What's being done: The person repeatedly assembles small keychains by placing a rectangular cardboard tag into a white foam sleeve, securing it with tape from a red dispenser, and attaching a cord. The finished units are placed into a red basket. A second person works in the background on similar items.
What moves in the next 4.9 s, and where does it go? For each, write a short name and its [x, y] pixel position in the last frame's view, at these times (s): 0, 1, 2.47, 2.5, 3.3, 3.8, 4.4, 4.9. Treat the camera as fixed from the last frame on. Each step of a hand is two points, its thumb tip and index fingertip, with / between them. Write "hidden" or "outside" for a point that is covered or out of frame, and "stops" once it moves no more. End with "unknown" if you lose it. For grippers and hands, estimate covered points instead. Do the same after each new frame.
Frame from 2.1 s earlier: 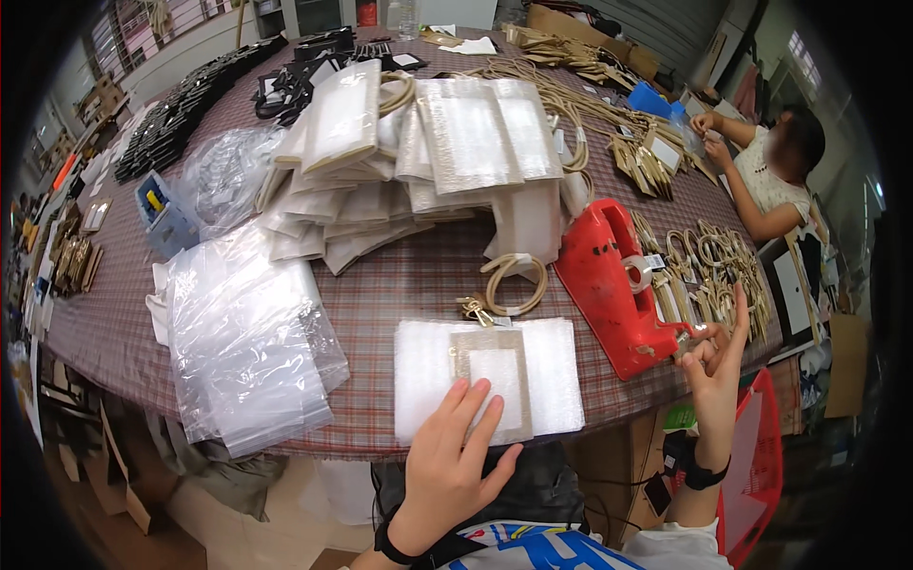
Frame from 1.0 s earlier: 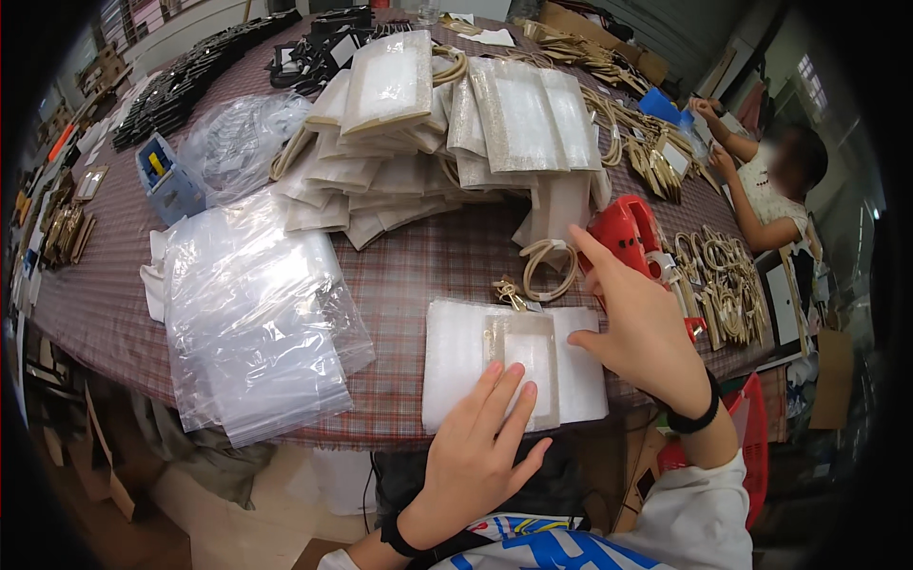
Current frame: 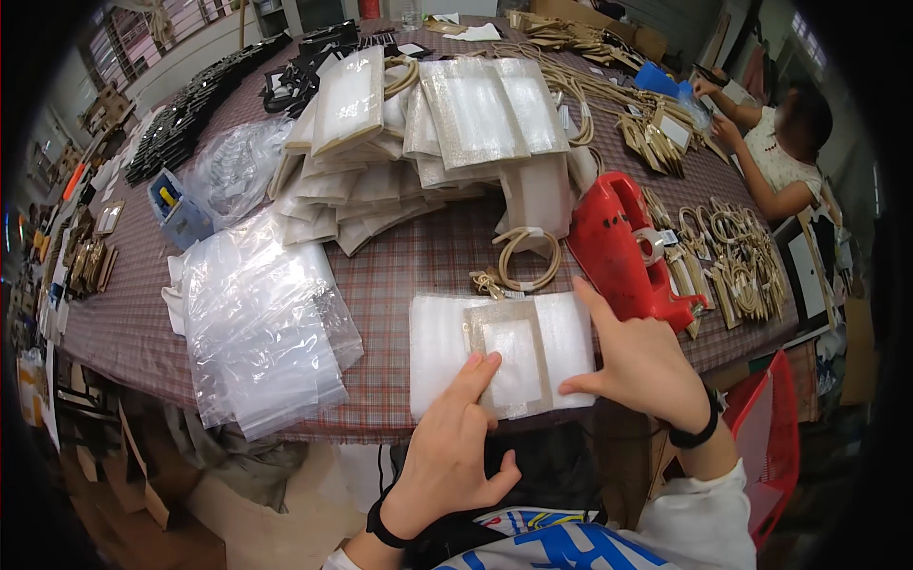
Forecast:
foam-wrapped tan card holder with cord: [506, 356] [522, 21] [406, 69] stops
tan card holder with cord: hidden hidden [775, 271] [785, 275] [507, 351] [508, 354] stops
white foam sheet: hidden [502, 353] [502, 353] [502, 353] [502, 353] [500, 349] [500, 349] [478, 354]
left hand: [510, 449]/[493, 419] [515, 421]/[512, 377] [516, 423]/[511, 376] [516, 423]/[512, 376] [460, 368]/[453, 326] [486, 358]/[466, 329] [500, 421]/[480, 311] [489, 428]/[442, 328]
right hand: [566, 380]/[582, 280] [557, 20]/outside [797, 303]/[819, 279] [802, 310]/[826, 285] [531, 397]/[523, 365] [570, 379]/[584, 331] [579, 355]/[603, 296] [532, 408]/[542, 340]

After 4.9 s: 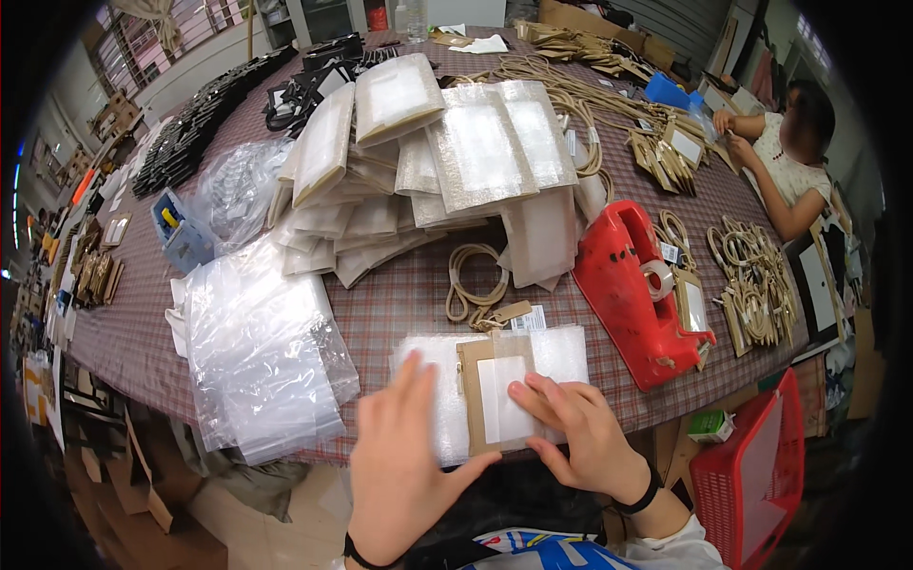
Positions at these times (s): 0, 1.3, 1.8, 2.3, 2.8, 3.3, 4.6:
white foam sheet: [474, 392] [466, 393] [468, 391] [497, 391] stops
left hand: [485, 461]/[436, 367] [457, 440]/[432, 392] [441, 414]/[435, 409] [528, 455]/[510, 407] [529, 456]/[511, 405] [521, 457]/[509, 410] [516, 451]/[506, 408]
right hand: [529, 442]/[538, 380] [531, 428]/[528, 377] [532, 427]/[527, 376] [566, 393]/[560, 370] [512, 356]/[509, 288] [692, 334]/[684, 335] [713, 369]/[740, 315]

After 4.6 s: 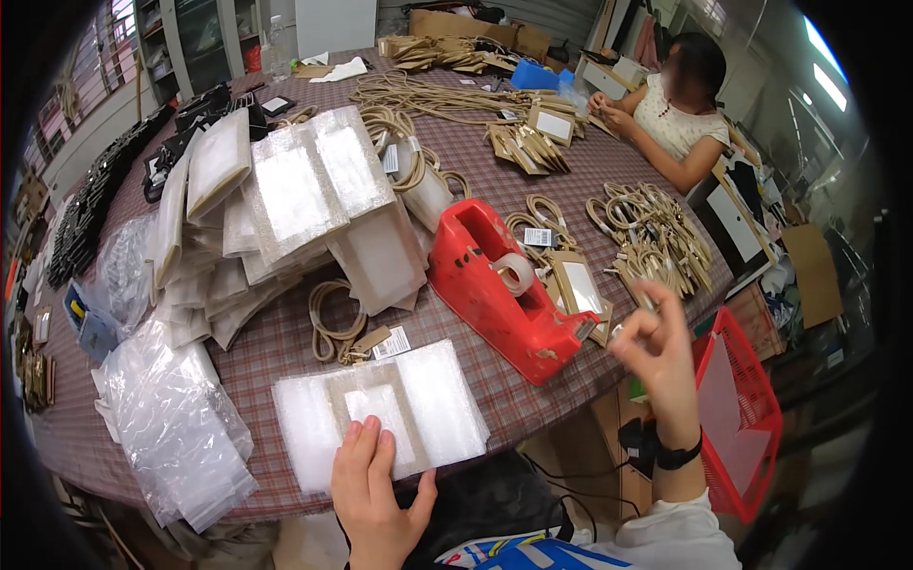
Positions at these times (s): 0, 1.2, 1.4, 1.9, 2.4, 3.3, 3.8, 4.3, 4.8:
tan card holder with cord: [374, 418] [374, 414] [376, 414] [385, 415] [373, 412] [324, 123] [303, 139] stops
tan card holder with cord: [578, 286] [578, 286] [578, 286] [578, 286] [578, 286] [578, 286] [578, 286] [596, 271] [530, 346]
white foam sheet: [374, 418] [374, 414] [376, 414] [385, 415] [373, 412] [324, 123] [303, 139] stops
left hand: [423, 471]/[391, 435] [456, 503]/[416, 461] [460, 508]/[424, 460] [448, 505]/[421, 453] [441, 493]/[389, 433] [436, 473]/[410, 422] [423, 481]/[390, 429] [431, 476]/[397, 425] [428, 466]/[404, 427]
right hand: [612, 344]/[630, 282] [415, 437]/[375, 357] [404, 442]/[371, 369] [460, 432]/[462, 318] [404, 443]/[423, 319] [347, 109]/[393, 38] [668, 239]/[668, 176] [615, 286]/[620, 240] [581, 362]/[630, 257]

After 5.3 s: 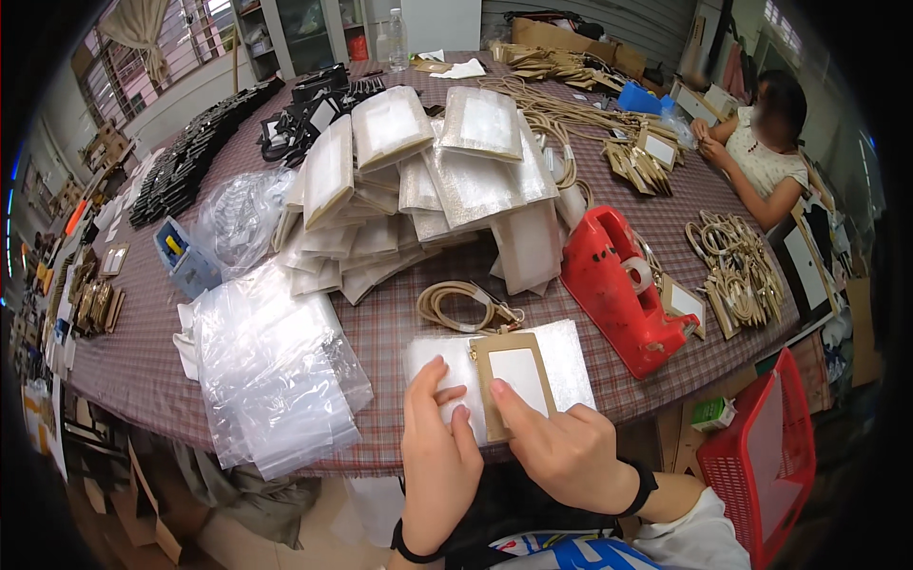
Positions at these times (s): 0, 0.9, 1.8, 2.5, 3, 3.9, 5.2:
left hand: [463, 412]/[444, 367] [485, 391]/[465, 369] [505, 444]/[484, 350] [426, 425]/[409, 409] [522, 415]/[521, 410] [542, 450]/[530, 403] [515, 461]/[513, 453]
right hand: [522, 433]/[500, 385] [560, 392]/[576, 335] [551, 410]/[567, 336] [537, 427]/[540, 360] [533, 430]/[541, 361] [524, 357]/[512, 314] [533, 415]/[536, 385]

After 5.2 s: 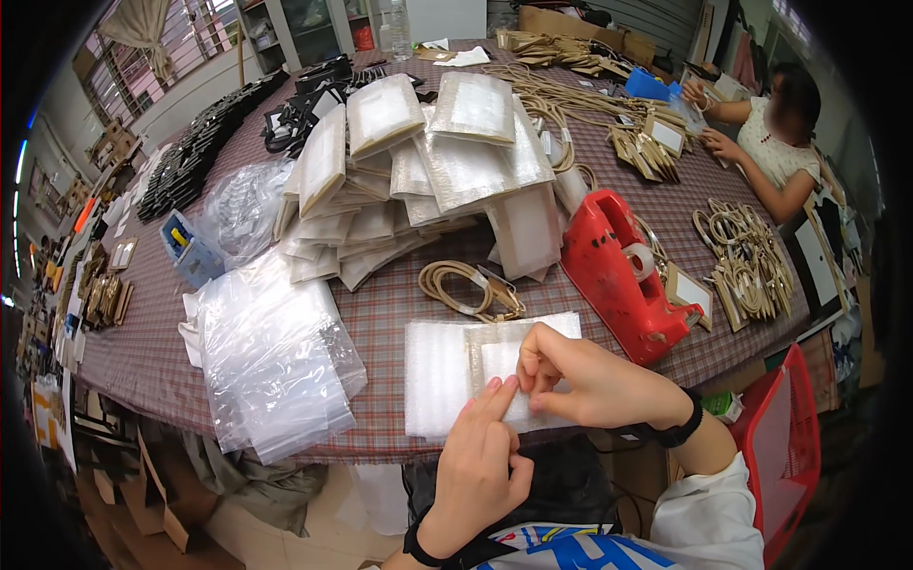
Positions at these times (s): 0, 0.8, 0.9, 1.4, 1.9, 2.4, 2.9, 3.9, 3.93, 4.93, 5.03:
tan card holder with cord: [504, 370] [506, 374] [507, 373] [505, 355] [501, 35] [447, 80] stops
tan card holder with cord: [690, 296] [690, 296] [690, 296] [690, 296] [690, 296] [690, 296] [690, 296] [746, 287] [735, 291] [502, 373] [503, 374]
white foam sheet: [504, 370] [506, 374] [507, 373] [505, 355] [501, 35] [447, 80] stops
left hand: [511, 450]/[509, 443] [501, 452]/[507, 446] [501, 451]/[507, 444] [509, 456]/[499, 399] [509, 444]/[516, 387] [515, 446]/[522, 385] [516, 441]/[522, 374] [505, 454]/[511, 395] [505, 453]/[510, 396] [460, 360]/[455, 328] [459, 363]/[450, 334]
right hand: [529, 404]/[533, 373] [540, 399]/[563, 367] [548, 409]/[575, 384] [528, 384]/[549, 379] [536, 58]/[512, 79] [803, 479]/[865, 305] [738, 384]/[761, 348] [776, 329]/[778, 296] [768, 333]/[769, 296] [515, 430]/[511, 390] [513, 430]/[511, 390]

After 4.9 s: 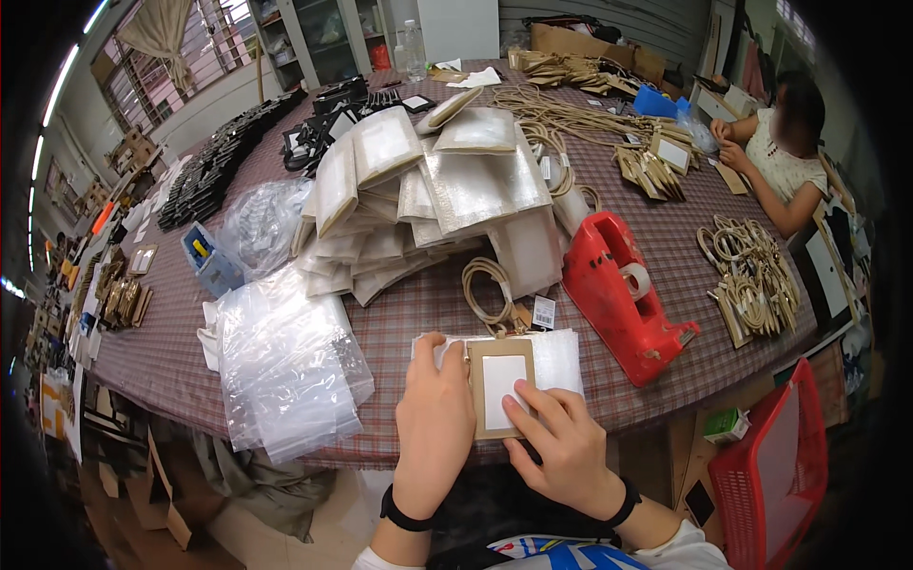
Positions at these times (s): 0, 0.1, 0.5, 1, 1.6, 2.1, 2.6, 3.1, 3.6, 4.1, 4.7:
white foam sheet: [496, 382] [496, 382] [496, 382] [497, 385] [487, 386] [473, 391] [490, 382] [494, 383] stops
left hand: [463, 374]/[459, 344] [462, 377]/[455, 350] [464, 370]/[455, 368] [516, 446]/[478, 348] [501, 444]/[487, 350] [431, 422]/[397, 391] [499, 409]/[494, 405] [513, 455]/[500, 408] [513, 447]/[506, 407] [504, 450]/[497, 407] [506, 451]/[500, 406]
right hand: [514, 443]/[510, 404] [512, 442]/[510, 404] [508, 441]/[508, 402] [559, 400]/[570, 381] [562, 403]/[547, 373] [526, 428]/[522, 400] [520, 427]/[517, 400] [674, 355]/[674, 337] [683, 364]/[689, 373] [685, 346]/[702, 289] [687, 330]/[723, 250]

